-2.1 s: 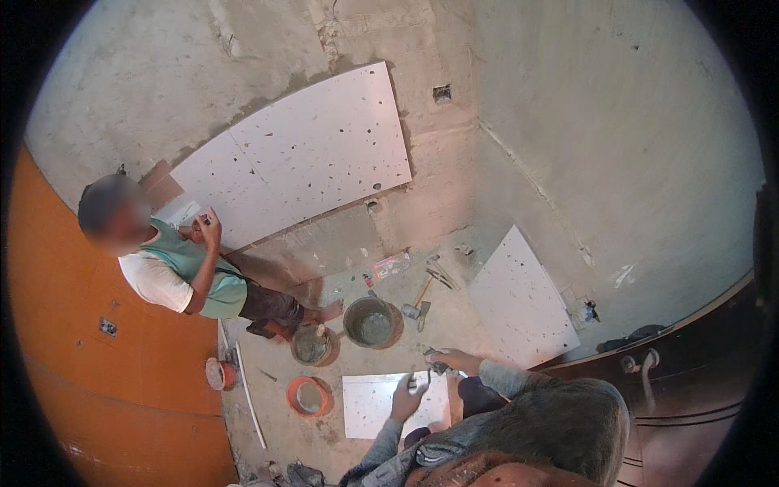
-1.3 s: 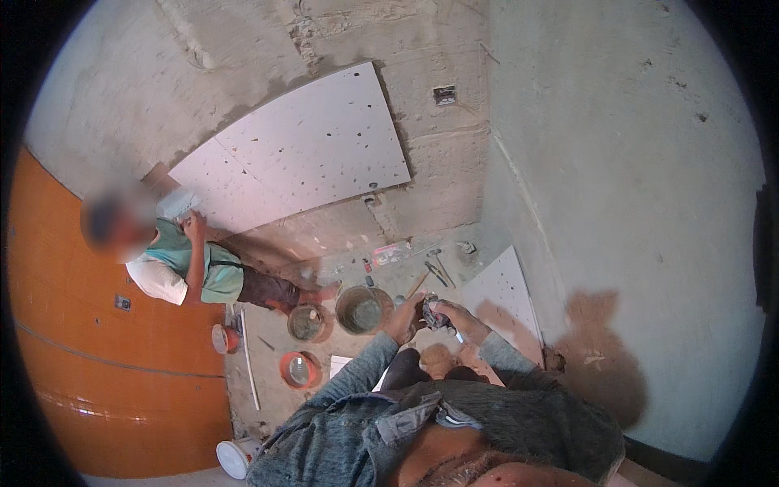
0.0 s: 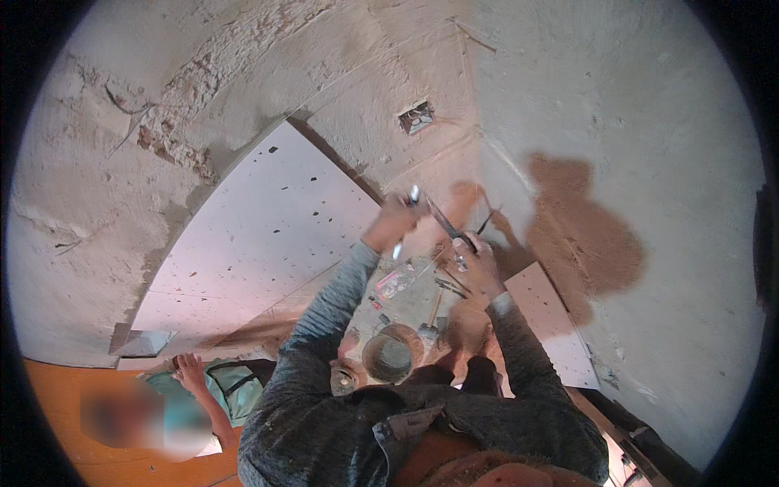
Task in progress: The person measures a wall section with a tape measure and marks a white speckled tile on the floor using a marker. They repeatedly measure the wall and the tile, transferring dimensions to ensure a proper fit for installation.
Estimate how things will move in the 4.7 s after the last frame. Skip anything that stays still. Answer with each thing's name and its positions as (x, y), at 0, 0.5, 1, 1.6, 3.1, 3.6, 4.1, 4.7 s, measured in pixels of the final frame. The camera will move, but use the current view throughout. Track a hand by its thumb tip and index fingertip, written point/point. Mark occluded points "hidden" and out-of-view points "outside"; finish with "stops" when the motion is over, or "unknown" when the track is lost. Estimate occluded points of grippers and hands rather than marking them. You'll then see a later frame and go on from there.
tape measure: (464, 245) (470, 241) (460, 214) (457, 202) (440, 188) stops
black and white marker: (405, 224) (368, 105) (354, 82) stops
left hand: (428, 208)/(425, 214) (390, 80)/(381, 89) (383, 65)/(378, 66) (380, 63)/(375, 65) stops
right hand: (456, 247)/(458, 242) (467, 233)/(465, 240) (454, 206)/(452, 211) (450, 196)/(449, 201) (427, 184)/(429, 188) (430, 181)/(434, 185) stops

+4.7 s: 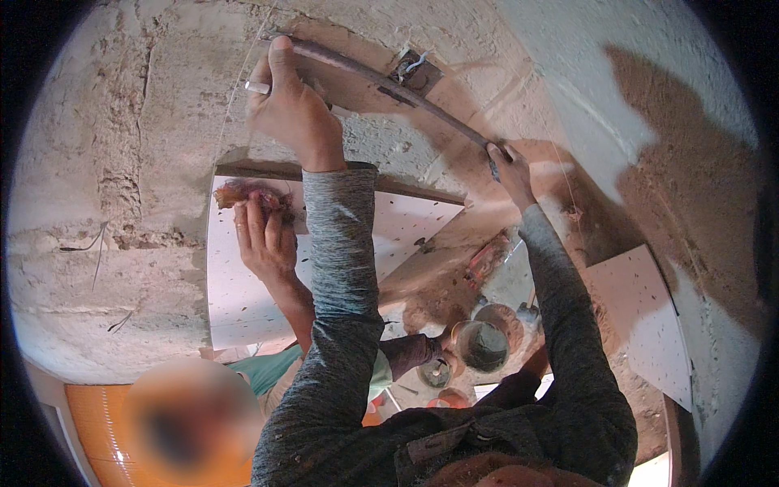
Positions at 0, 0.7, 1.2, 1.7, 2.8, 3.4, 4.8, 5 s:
tape measure: (495, 162) (493, 161) (493, 162) (497, 162) (558, 356) (583, 436) (517, 438) (514, 410)
black and white marker: (263, 89) (262, 94) (263, 94) (268, 89) (393, 224) (517, 444) (496, 476) (498, 451)
left hand: (277, 46)/(287, 50) (277, 47)/(286, 53) (279, 49)/(290, 53) (282, 46)/(295, 53) (413, 205)/(420, 208) (526, 437)/(530, 438) (498, 471)/(500, 469) (500, 445)/(502, 444)
right hand: (488, 148)/(497, 150) (485, 148)/(497, 149) (485, 149)/(497, 150) (489, 148)/(496, 151) (577, 314)/(571, 319) (576, 424)/(583, 418) (516, 438)/(522, 430) (511, 414)/(516, 404)

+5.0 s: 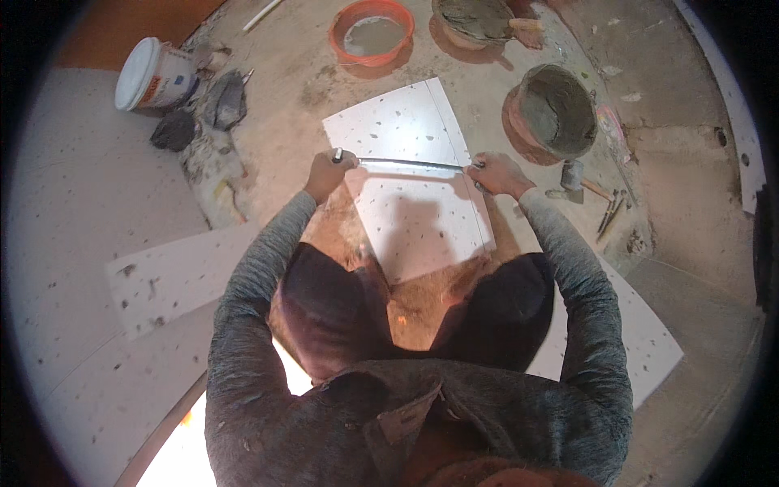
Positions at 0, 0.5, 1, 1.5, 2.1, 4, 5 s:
tape measure: (476, 175) (452, 180) (433, 169) (430, 169) (430, 178) (418, 172) (424, 177)
black and white marker: (337, 157) (391, 77) (401, 77) (406, 82) (429, 139) (384, 98) (421, 166)
left hand: (356, 158)/(356, 159) (401, 86)/(393, 88) (407, 84)/(397, 79) (413, 88)/(403, 90) (437, 141)/(434, 145) (395, 101)/(390, 100) (428, 173)/(429, 165)
right hand: (468, 171)/(480, 175) (447, 160)/(453, 172) (437, 154)/(440, 162) (434, 152)/(443, 165) (436, 160)/(443, 168) (408, 177)/(421, 170) (419, 176)/(422, 173)

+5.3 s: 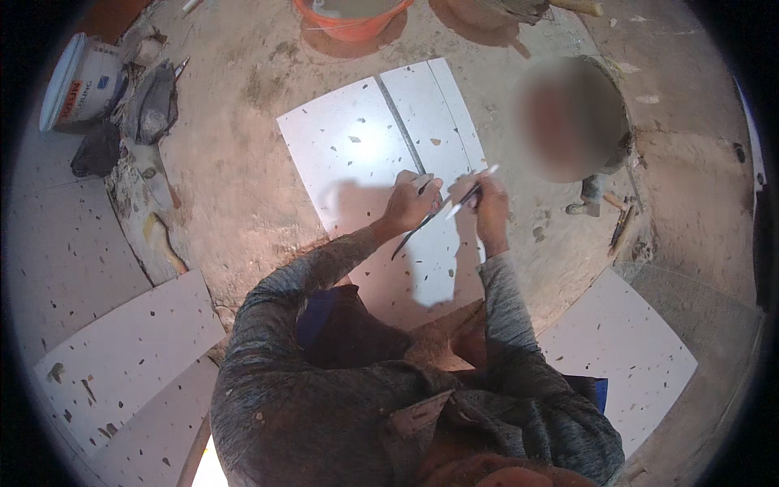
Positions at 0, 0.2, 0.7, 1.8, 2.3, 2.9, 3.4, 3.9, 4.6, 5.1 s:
tape measure: (433, 198) (431, 195) (428, 192) (430, 192) (428, 189) (425, 186) (424, 185) (423, 186) (417, 199) (421, 196)
black and white marker: (472, 192) (479, 169) (467, 156) (533, 158) (436, 141) (434, 149) (428, 149) (429, 149) (424, 154) (461, 167)
left hand: (439, 188)/(432, 189) (440, 208)/(427, 177) (440, 209)/(430, 181) (442, 210)/(428, 179) (437, 209)/(423, 176) (434, 213)/(423, 180) (433, 216)/(422, 198) (435, 218)/(425, 195) (434, 221)/(429, 212) (427, 204)/(425, 173)
right hand: (479, 175)/(466, 183) (490, 161)/(479, 160) (467, 155)/(458, 154) (580, 206)/(569, 186) (421, 141)/(425, 136) (417, 147)/(420, 143) (412, 147)/(414, 144) (412, 146)/(415, 143) (409, 148)/(411, 146) (439, 169)/(442, 167)

